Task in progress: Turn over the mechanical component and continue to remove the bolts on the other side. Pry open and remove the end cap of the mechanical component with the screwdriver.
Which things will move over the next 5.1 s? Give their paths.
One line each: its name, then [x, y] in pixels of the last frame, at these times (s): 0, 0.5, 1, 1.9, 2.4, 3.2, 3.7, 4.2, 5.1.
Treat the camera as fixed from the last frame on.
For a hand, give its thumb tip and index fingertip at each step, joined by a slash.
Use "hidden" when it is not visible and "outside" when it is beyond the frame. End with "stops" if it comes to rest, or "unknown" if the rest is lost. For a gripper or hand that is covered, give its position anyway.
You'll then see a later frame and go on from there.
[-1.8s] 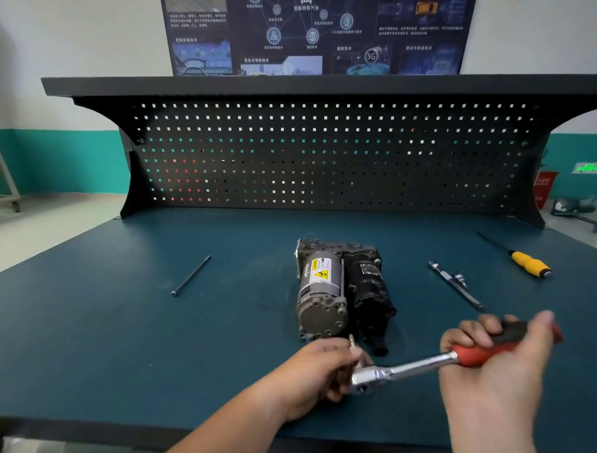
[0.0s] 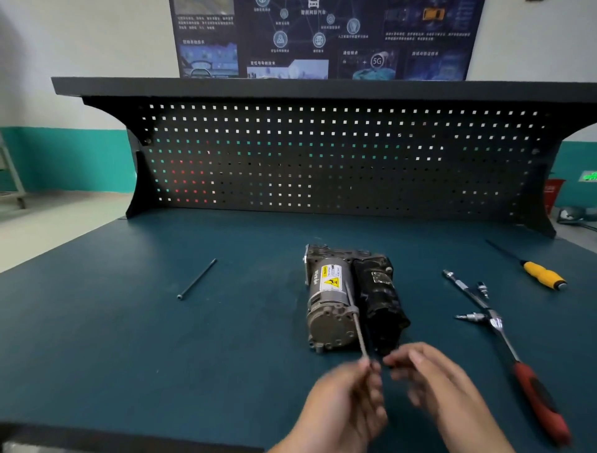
grey and black air compressor unit: [354, 299] [354, 299] [354, 299] [354, 299] [354, 299] [348, 313] [358, 295] [348, 265] [356, 269]

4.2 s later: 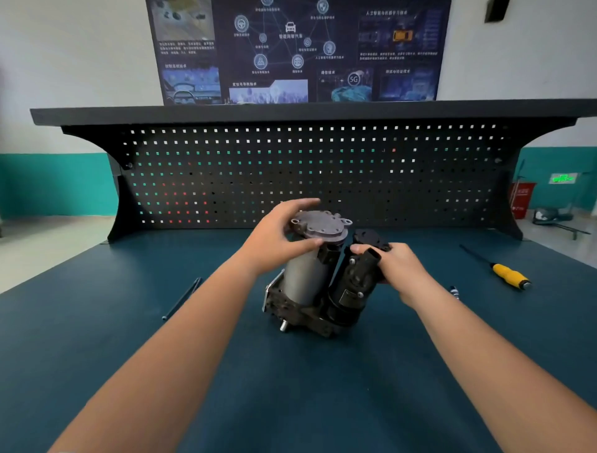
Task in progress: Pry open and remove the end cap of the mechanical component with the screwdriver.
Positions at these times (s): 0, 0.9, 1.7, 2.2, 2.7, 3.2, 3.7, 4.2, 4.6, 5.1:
grey and black air compressor unit: [322, 278] [330, 281] [321, 289] [322, 290] [324, 291] [326, 292] [332, 263] [341, 304] stops
left hand: [322, 242]/[323, 206] [328, 239]/[310, 211] [329, 247]/[320, 224] [336, 249]/[320, 225] [341, 255]/[316, 231] [339, 255]/[318, 235] [343, 263]/[294, 221] [342, 288]/[308, 238] [361, 297]/[307, 250] [366, 292]/[310, 252]
right hand: [347, 247]/[351, 257] [348, 244]/[352, 253] [289, 226]/[325, 233] [291, 228]/[327, 233] [298, 240]/[311, 226] [301, 238]/[316, 229] [334, 244]/[314, 219] [353, 222]/[335, 222] [345, 212]/[334, 220] [296, 224]/[324, 227]

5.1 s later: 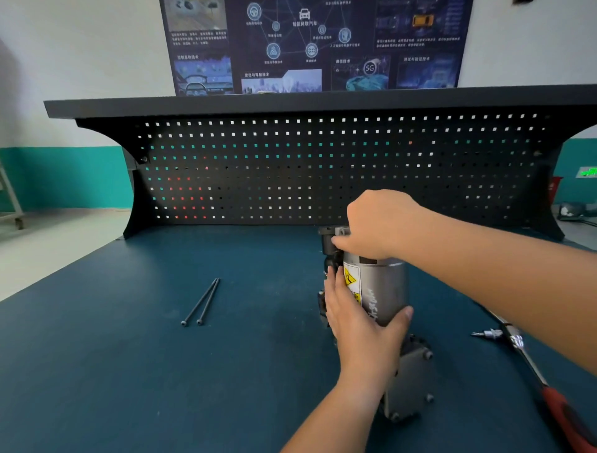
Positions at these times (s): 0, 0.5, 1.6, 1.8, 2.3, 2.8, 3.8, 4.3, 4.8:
grey and black air compressor unit: [382, 316] [371, 319] [367, 303] [366, 304] [367, 319] [370, 333] [343, 323] hidden hidden
left hand: [412, 306]/[345, 259] [350, 297]/[315, 251] [341, 263]/[327, 264] [341, 263]/[329, 270] [345, 302]/[332, 299] [338, 300]/[335, 293] [401, 341]/[411, 311] unknown
right hand: [330, 226]/[364, 231] [325, 242]/[372, 238] [403, 330]/[408, 296] [411, 339]/[411, 294] [410, 342]/[413, 303] [416, 345]/[415, 319] [506, 289]/[501, 271] unknown

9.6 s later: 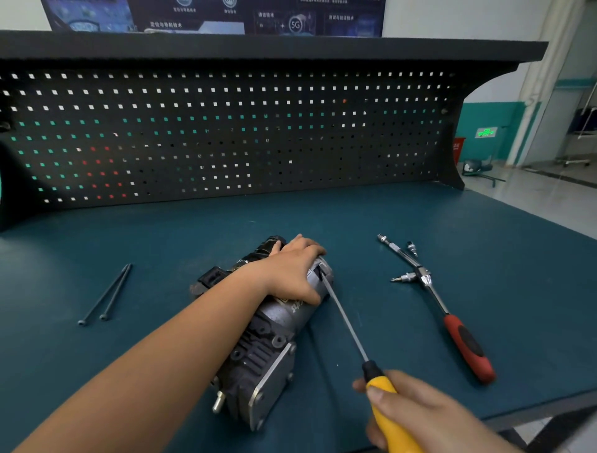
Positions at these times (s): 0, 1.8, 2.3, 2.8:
yellow-handled screwdriver: [371, 371] [439, 324] hidden hidden
left hand: [318, 298]/[324, 249] [301, 310]/[291, 251] unknown
right hand: [347, 389]/[338, 392] [431, 346]/[414, 352] unknown

